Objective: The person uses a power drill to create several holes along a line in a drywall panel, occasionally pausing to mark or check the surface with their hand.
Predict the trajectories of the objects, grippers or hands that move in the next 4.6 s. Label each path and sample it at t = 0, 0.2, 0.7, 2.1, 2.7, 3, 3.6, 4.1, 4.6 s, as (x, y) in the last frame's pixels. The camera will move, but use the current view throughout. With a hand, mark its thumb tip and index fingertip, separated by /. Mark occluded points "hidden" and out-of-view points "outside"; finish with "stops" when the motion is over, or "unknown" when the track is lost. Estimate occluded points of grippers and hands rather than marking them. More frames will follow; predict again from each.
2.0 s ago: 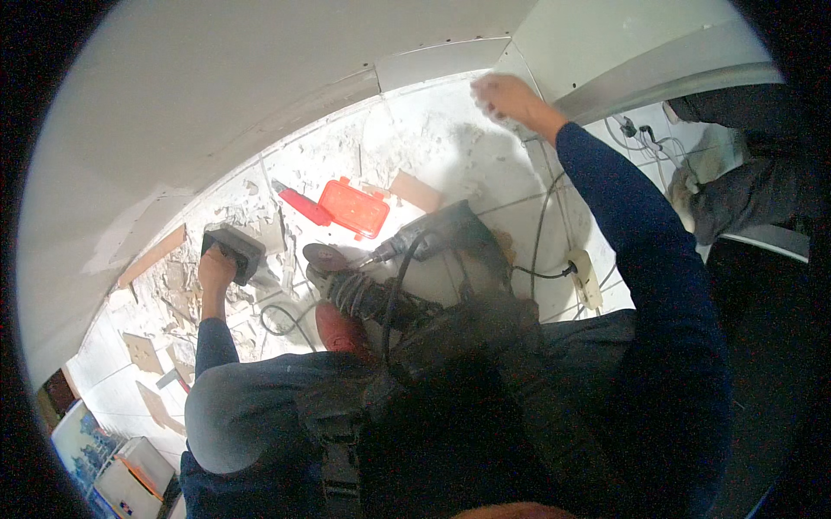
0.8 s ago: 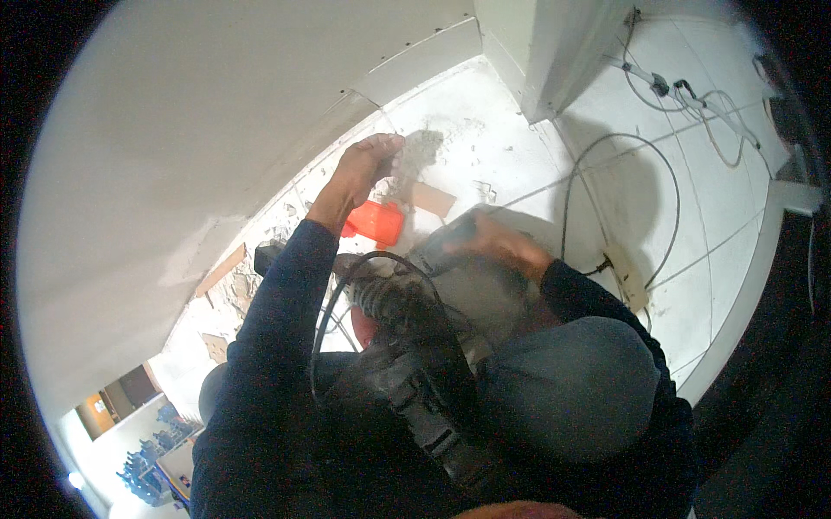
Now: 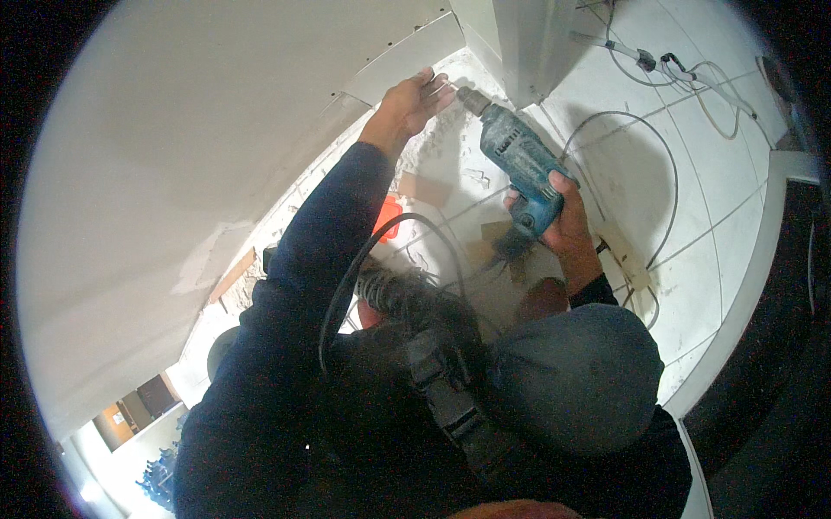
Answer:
teal corded power drill: (522, 158) (529, 163) (528, 165) (489, 112) (493, 108) (490, 106) stops
left hand: (426, 72)/(435, 74) (444, 72)/(454, 75) (457, 71)/(465, 74) (450, 36)/(456, 41) (427, 62)/(418, 67) (402, 55)/(392, 71) (416, 48)/(401, 67) stops
right hand: (556, 173)/(525, 163) (560, 177)/(530, 164) (560, 178)/(528, 163) (509, 117)/(479, 112) (506, 111)/(483, 109) (506, 110)/(489, 109) stops

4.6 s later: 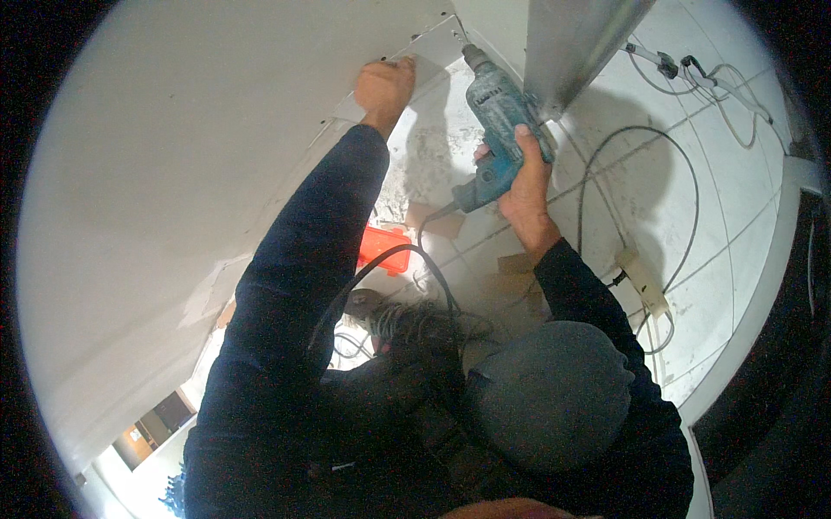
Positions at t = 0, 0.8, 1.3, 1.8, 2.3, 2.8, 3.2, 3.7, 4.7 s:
left hand: (411, 60)/(399, 76) (414, 60)/(401, 76) (416, 60)/(402, 77) (419, 60)/(421, 71) (468, 49)/(489, 62) (475, 51)/(481, 64) (484, 59)/(476, 68) (482, 57)/(478, 69) (469, 52)/(481, 61)

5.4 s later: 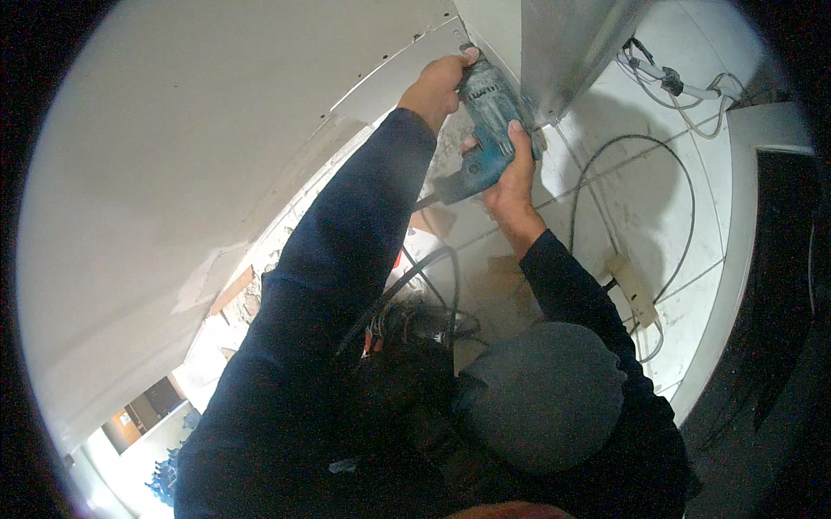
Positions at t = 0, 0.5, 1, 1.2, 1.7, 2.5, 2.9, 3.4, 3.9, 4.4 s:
teal corded power drill: (495, 118) (493, 117) (497, 119) (505, 118) (505, 121) (539, 182) (502, 125) (501, 120) stops
left hand: (479, 49)/(486, 60) (479, 50)/(483, 60) (476, 51)/(488, 61) (483, 51)/(487, 63) (487, 50)/(483, 63) (459, 41)/(452, 61) (483, 61)/(500, 73) (488, 59)/(499, 73) (476, 55)/(492, 63) (485, 58)/(477, 68)
right hand: (519, 123)/(494, 119) (515, 123)/(489, 118) (512, 126)/(491, 123) (518, 126)/(499, 121) (526, 123)/(498, 118) (563, 193)/(537, 189) (529, 133)/(498, 127) (526, 129)/(492, 123) (524, 123)/(498, 118) (524, 122)/(498, 117)

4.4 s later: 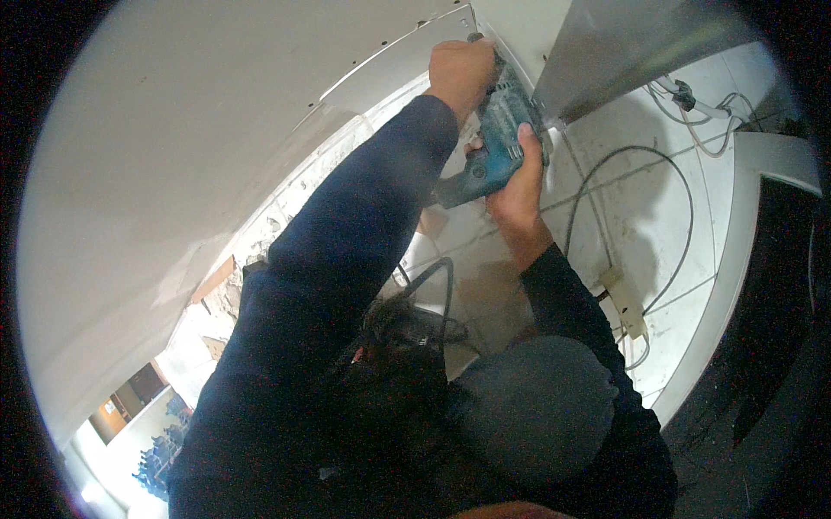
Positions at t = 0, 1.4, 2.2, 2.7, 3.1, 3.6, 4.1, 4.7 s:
teal corded power drill: (506, 118) (538, 205) (536, 204) (539, 204) (536, 204) (552, 181) (541, 200) (546, 200)
left hand: (489, 53)/(478, 62) (463, 34)/(458, 56) (437, 39)/(431, 62) (429, 28)/(415, 54) (319, 196)/(304, 191) (264, 278)/(265, 274) (271, 277)/(271, 272) (263, 242)/(263, 246)
right hand: (528, 126)/(499, 117) (568, 222)/(537, 212) (567, 216)/(538, 207) (568, 213)/(542, 206) (566, 211)/(539, 204) (578, 198)/(552, 193) (568, 206)/(539, 201) (575, 206)/(546, 195)

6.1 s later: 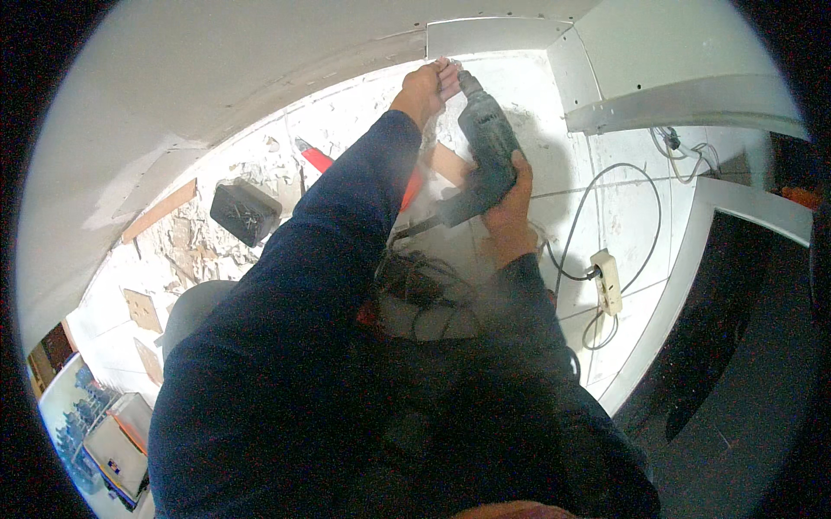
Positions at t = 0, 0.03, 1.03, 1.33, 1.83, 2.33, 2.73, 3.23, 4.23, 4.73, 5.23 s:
teal corded power drill: (490, 145) (487, 149) (479, 144) (480, 144) (471, 136) (456, 133) (470, 136) (468, 134) stops
left hand: (444, 62)/(451, 62) (440, 61)/(447, 61) (448, 63)/(458, 67) (450, 71)/(456, 70) (443, 64)/(449, 64) (429, 62)/(430, 61) (440, 75)/(446, 74) stops
right hand: (520, 155)/(493, 143) (515, 157)/(487, 145) (507, 153)/(481, 140) (502, 154)/(478, 142) (496, 146)/(471, 135) (484, 140)/(454, 130) (496, 146)/(471, 137) (494, 145)/(470, 137) (490, 143)/(469, 136) stops

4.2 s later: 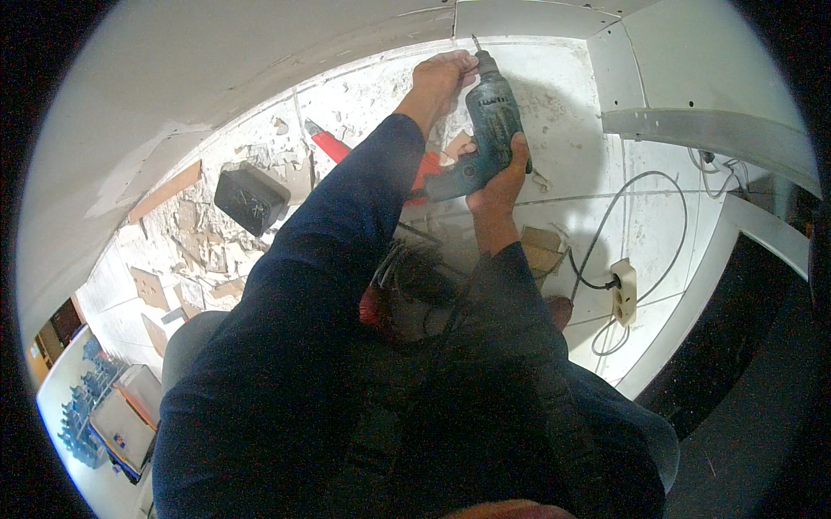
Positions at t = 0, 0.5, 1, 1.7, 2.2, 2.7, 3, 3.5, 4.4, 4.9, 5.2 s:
teal corded power drill: (493, 122) (494, 121) (491, 117) (493, 117) (492, 116) (494, 116) (493, 115) (491, 115) (492, 115) (507, 125) (529, 141)
left hand: (474, 59)/(471, 57) (475, 57)/(473, 56) (471, 54)/(473, 56) (483, 53)/(477, 71) (488, 54)/(479, 66) (495, 55)/(482, 70) (496, 56)/(479, 72) (494, 52)/(477, 71) (489, 60)/(480, 67) (496, 65)/(488, 82) (298, 152)/(289, 148)
right hand: (518, 136)/(496, 126) (518, 136)/(497, 127) (515, 131)/(494, 125) (521, 130)/(493, 120) (522, 130)/(492, 120) (523, 129)/(495, 118) (523, 126)/(496, 116) (522, 129)/(492, 114) (521, 125)/(494, 113) (530, 142)/(504, 128) (559, 160)/(532, 140)

